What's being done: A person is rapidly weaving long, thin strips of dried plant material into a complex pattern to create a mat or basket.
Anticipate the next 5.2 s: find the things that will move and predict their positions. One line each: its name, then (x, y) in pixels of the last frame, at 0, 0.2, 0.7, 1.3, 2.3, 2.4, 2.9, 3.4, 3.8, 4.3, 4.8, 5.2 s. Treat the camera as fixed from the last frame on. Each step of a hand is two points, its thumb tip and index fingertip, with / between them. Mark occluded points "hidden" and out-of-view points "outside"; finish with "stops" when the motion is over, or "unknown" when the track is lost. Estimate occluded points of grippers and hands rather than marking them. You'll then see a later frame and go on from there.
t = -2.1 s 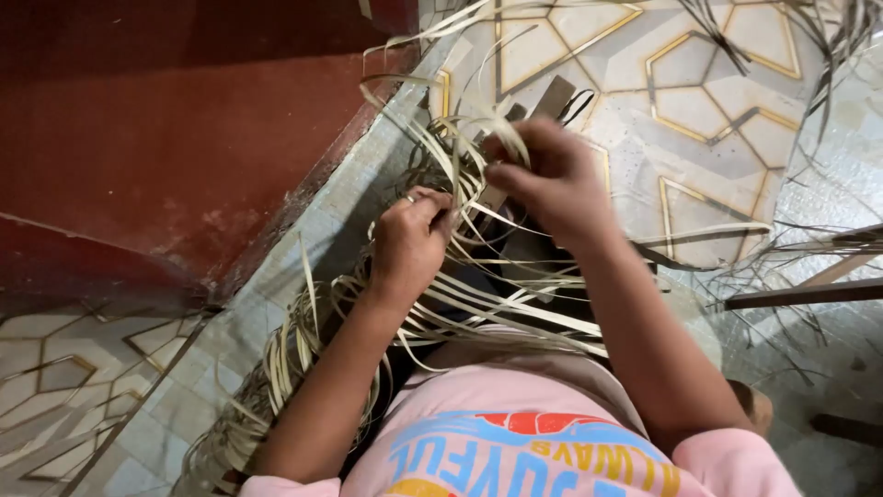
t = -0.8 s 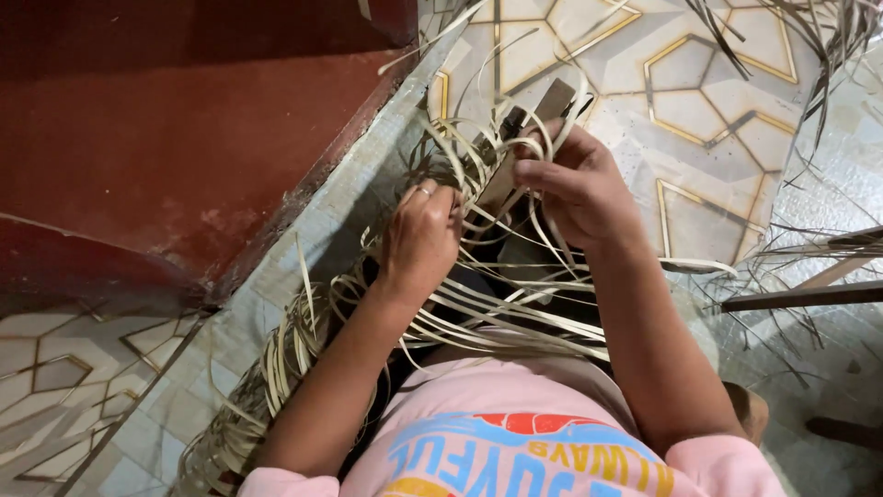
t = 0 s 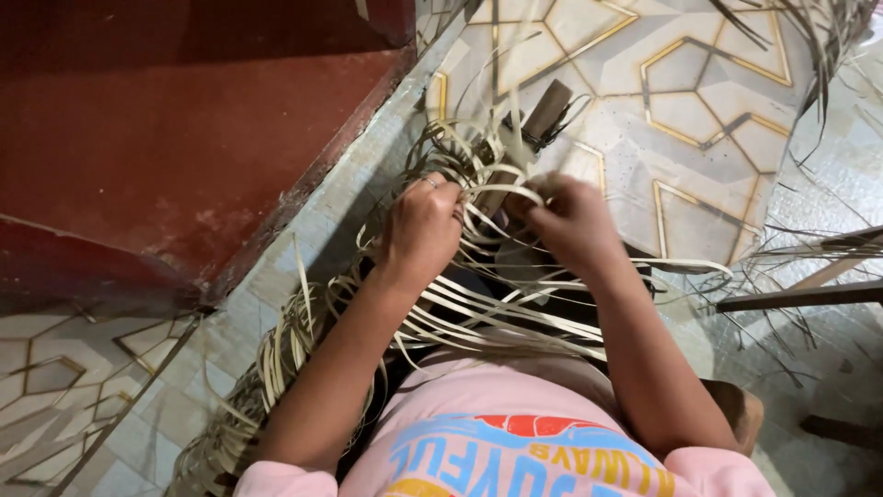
partly woven bunch of pale dried leaf strips: (462, 237) (466, 235) (465, 232) (461, 234) (471, 236) (469, 239) (474, 241) (472, 247) (461, 235) (452, 237) (464, 263) (461, 255)
left hand: (459, 209)/(457, 210) (463, 207)/(453, 207) (467, 202)/(463, 198) (465, 203)/(464, 213) (471, 199)/(461, 198) (475, 187)/(464, 201) (483, 192)/(472, 204) (492, 207)/(478, 201) (473, 75)/(465, 78) outside (477, 201)/(511, 192) (482, 228)/(480, 144)
right hand: (516, 217)/(514, 201) (493, 240)/(490, 233) (501, 193)/(509, 170) (507, 206)/(510, 195) (615, 176)/(653, 121) (600, 246)/(599, 214) (549, 269)/(513, 236) (508, 222)/(486, 218) (568, 195)/(552, 162) (623, 267)/(641, 298) (523, 194)/(531, 175) (681, 32)/outside

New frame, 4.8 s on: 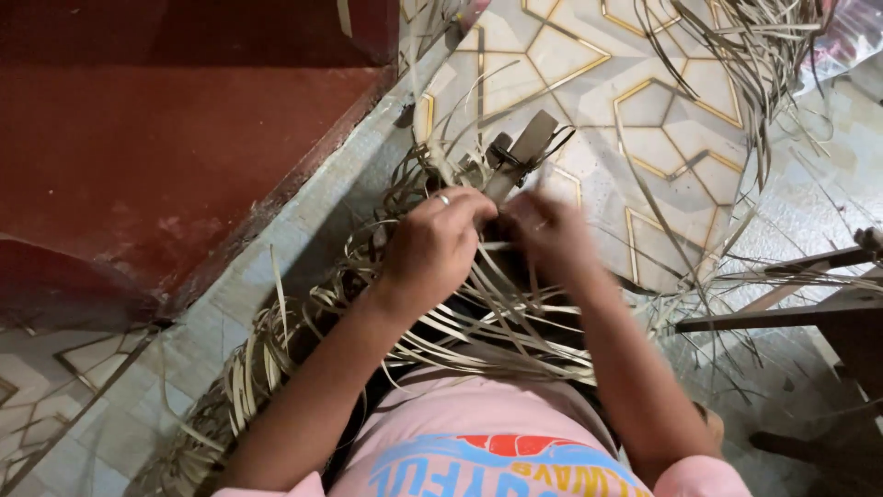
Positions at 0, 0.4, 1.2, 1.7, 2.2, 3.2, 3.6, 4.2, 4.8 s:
partly woven bunch of pale dried leaf strips: (448, 283) (445, 275) (438, 270) (431, 248) (433, 257) (419, 280) (417, 283) (423, 269) (426, 282)
left hand: (464, 223)/(498, 216) (465, 249)/(467, 167) (470, 237)/(451, 174) (483, 105)/(457, 104) (439, 95)/(452, 76) (414, 241)/(431, 221) (411, 245)/(409, 251) (421, 225)/(421, 213) (423, 226)/(436, 231)
right hand: (507, 217)/(514, 199) (654, 76)/(678, 33) (552, 184)/(567, 202) (675, 65)/(644, 73) (613, 128)/(604, 163) (465, 243)/(457, 216) (443, 230)/(435, 175) (479, 222)/(473, 200) (447, 213)/(456, 206)

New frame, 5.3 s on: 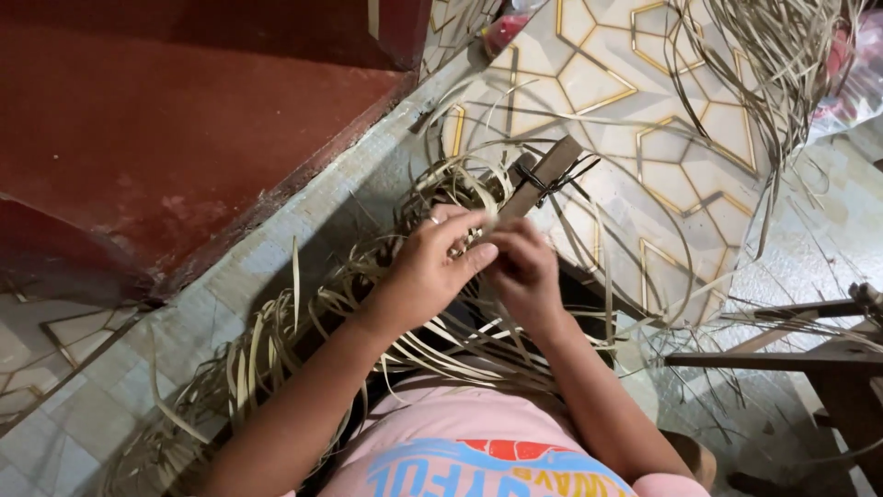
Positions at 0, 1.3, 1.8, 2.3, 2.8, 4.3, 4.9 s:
partly woven bunch of pale dried leaf strips: (441, 297) (441, 290) (427, 287) (414, 295) (438, 295) (440, 303) (449, 296)
left hand: (491, 248)/(490, 216) (511, 200)/(540, 176) (66, 127)/(83, 110) (375, 318)/(386, 301) (463, 252)/(447, 244) (457, 252)/(450, 243) (450, 236)/(457, 248)
right hand: (481, 257)/(477, 242) (475, 246)/(472, 239) (470, 247)/(464, 240) (466, 236)/(475, 249) (479, 229)/(475, 219) (463, 283)/(475, 279) (474, 245)/(475, 246)

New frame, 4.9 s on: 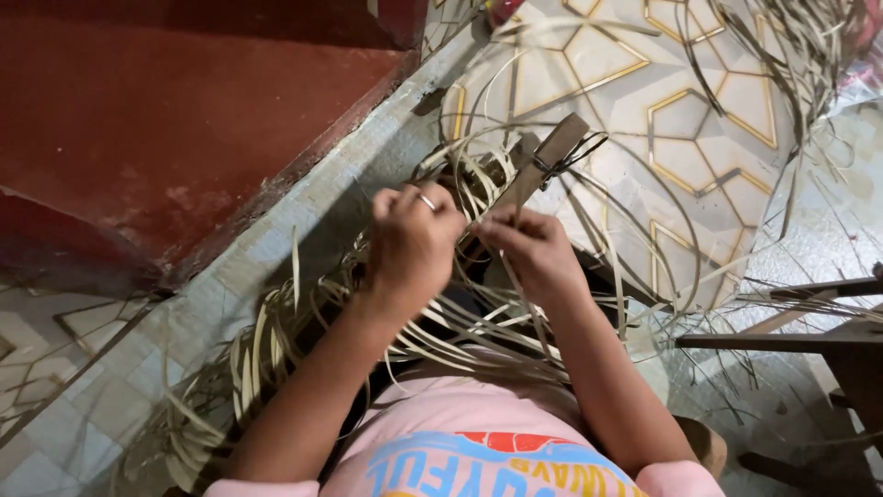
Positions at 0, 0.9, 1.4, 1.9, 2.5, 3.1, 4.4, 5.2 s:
left hand: (449, 222)/(456, 233) (463, 230)/(461, 223) (463, 230)/(453, 241) (465, 228)/(460, 231) (463, 227)/(466, 217) (478, 233)/(475, 238) (470, 221)/(469, 210) (484, 211)/(480, 212)
right hand: (474, 230)/(475, 231) (490, 233)/(492, 232) (495, 239)/(503, 242) (515, 212)/(517, 197) (514, 200)/(516, 193) (508, 233)/(536, 222) (487, 193)/(495, 204) (513, 270)/(516, 239)

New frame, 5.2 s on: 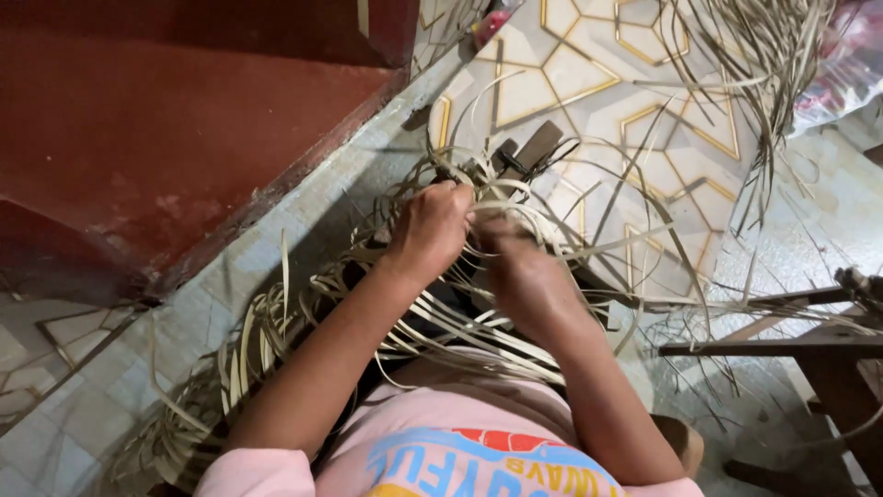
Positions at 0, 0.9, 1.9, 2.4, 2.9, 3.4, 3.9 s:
partly woven bunch of pale dried leaf strips: (444, 276) (425, 273) (398, 288) (364, 304) (370, 301) (376, 298) (390, 303)
right hand: (497, 265)/(499, 236) (488, 241)/(482, 224) (452, 216)/(452, 168) (418, 248)/(400, 193) (403, 244)/(383, 184) (405, 232)/(389, 215) (510, 112)/(517, 113)

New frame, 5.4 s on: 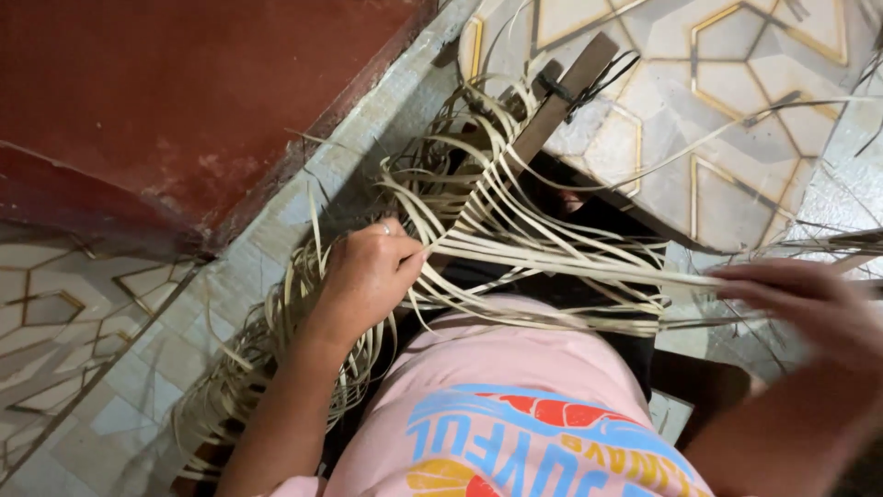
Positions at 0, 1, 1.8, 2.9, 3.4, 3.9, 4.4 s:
partly woven bunch of pale dried leaf strips: (435, 248) (416, 260) (436, 247) (431, 244) (425, 247) (426, 244) (434, 243)
left hand: (420, 252)/(407, 276) (403, 274)/(398, 276) (438, 303)/(431, 303) (434, 257)/(418, 243) (416, 254)/(414, 258) (390, 240)/(415, 252) (428, 255)/(412, 250)
right hand: (725, 294)/(703, 278) (457, 326)/(441, 317) (474, 323)/(472, 322) (469, 302)/(461, 295) (420, 226)/(418, 221) (462, 256)/(479, 251) (450, 308)/(455, 300)

